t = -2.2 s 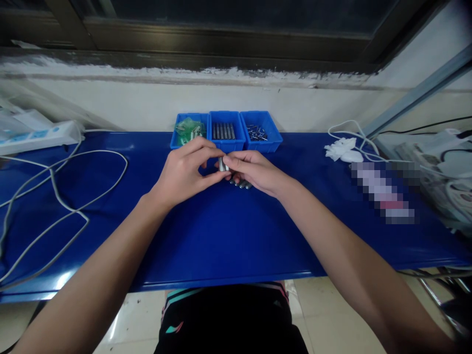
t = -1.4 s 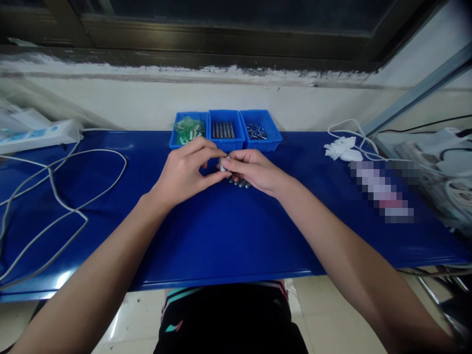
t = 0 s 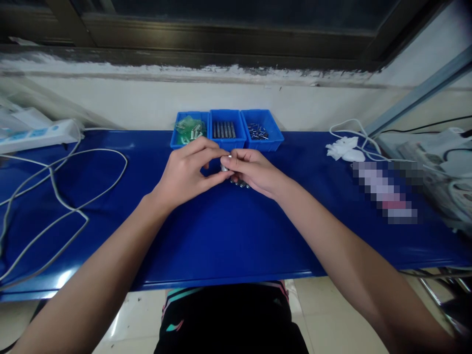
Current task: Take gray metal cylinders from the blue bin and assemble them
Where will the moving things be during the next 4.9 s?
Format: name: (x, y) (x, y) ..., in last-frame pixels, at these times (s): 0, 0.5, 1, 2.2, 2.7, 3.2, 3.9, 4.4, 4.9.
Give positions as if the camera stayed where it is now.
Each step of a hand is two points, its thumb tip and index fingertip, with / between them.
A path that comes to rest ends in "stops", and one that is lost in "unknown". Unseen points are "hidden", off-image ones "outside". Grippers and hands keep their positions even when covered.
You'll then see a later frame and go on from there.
gray metal cylinder: (228, 162) (227, 159) (230, 150) hidden hidden (215, 128) stops
gray metal cylinder: (223, 166) (222, 160) (219, 160) (220, 169) (221, 171) (219, 168) (220, 154) (224, 155) (221, 158)
left hand: (231, 170)/(230, 157) (231, 167)/(228, 153) (227, 167)/(224, 154) (222, 176)/(222, 164) (222, 177)/(223, 165) (221, 174)/(223, 162) (227, 160)/(226, 148) (227, 163)/(225, 144) (221, 171)/(224, 145)
right hand: (218, 159)/(229, 170) (223, 155)/(219, 166) (226, 148)/(228, 149) (221, 127)/(220, 131) (218, 124)/(219, 127) (217, 113)/(217, 112) (216, 155)/(219, 170) (216, 156)/(223, 163) (211, 163)/(222, 169)

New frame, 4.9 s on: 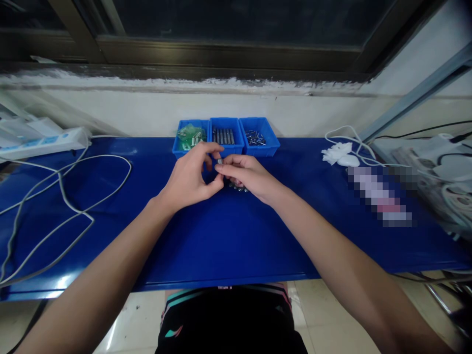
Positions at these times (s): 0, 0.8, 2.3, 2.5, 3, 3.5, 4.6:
left hand: (220, 175)/(223, 151) (220, 175)/(221, 157) (225, 179)/(219, 160) (226, 178)/(217, 159) (226, 179)/(219, 160) (227, 178)/(214, 159) (227, 177)/(213, 160)
right hand: (211, 167)/(221, 173) (212, 164)/(215, 171) (209, 165)/(222, 176) (211, 162)/(217, 175) (210, 166)/(225, 179) (213, 161)/(218, 176) (216, 156)/(213, 172)

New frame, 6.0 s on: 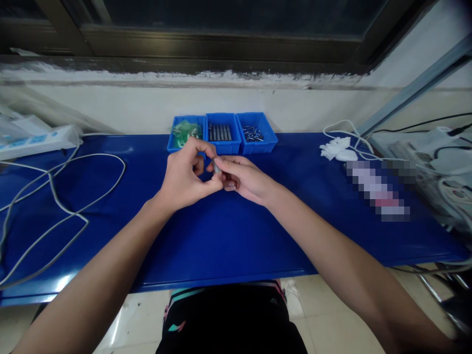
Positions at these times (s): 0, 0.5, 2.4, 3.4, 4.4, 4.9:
left hand: (220, 174)/(210, 157) (219, 175)/(211, 158) (225, 179)/(229, 171) (225, 180)/(231, 170) (215, 180)/(222, 173) (214, 180)/(223, 171)
right hand: (211, 156)/(210, 172) (210, 156)/(210, 172) (220, 125)/(219, 121) (229, 119)/(217, 117) (225, 173)/(221, 172) (222, 174)/(216, 170)

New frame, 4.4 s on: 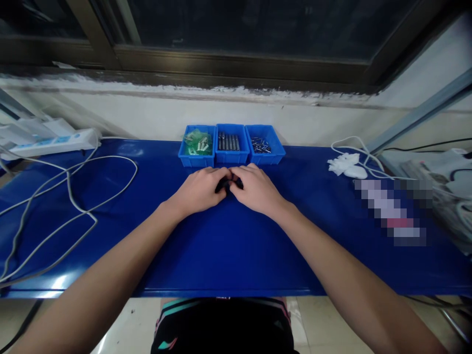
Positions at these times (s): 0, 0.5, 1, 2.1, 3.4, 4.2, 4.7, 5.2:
gray metal cylinder: hidden hidden (225, 180) (229, 170) stops
left hand: (221, 188)/(229, 181) (220, 187)/(230, 180) (220, 186)/(227, 175) (228, 176)/(232, 164) (232, 180)/(232, 164) stops
right hand: (232, 181)/(228, 181) (229, 183)/(223, 178) (228, 180)/(221, 173) (224, 167)/(227, 178) (227, 164)/(224, 174) (228, 168)/(222, 175) (231, 170)/(229, 176) (230, 169)/(231, 175)

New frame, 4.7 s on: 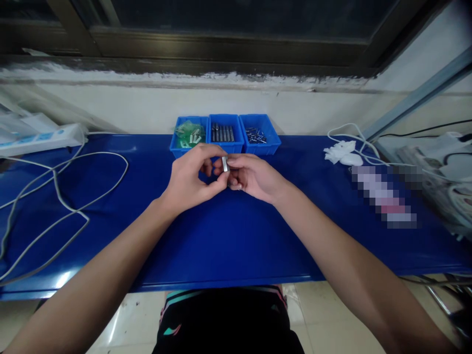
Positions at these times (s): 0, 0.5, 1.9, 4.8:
left hand: (228, 172)/(227, 158) (227, 171)/(226, 156) (226, 173)/(227, 175) (221, 187)/(233, 183)
right hand: (223, 162)/(222, 168) (222, 161)/(224, 168) (228, 130)/(223, 122) unknown

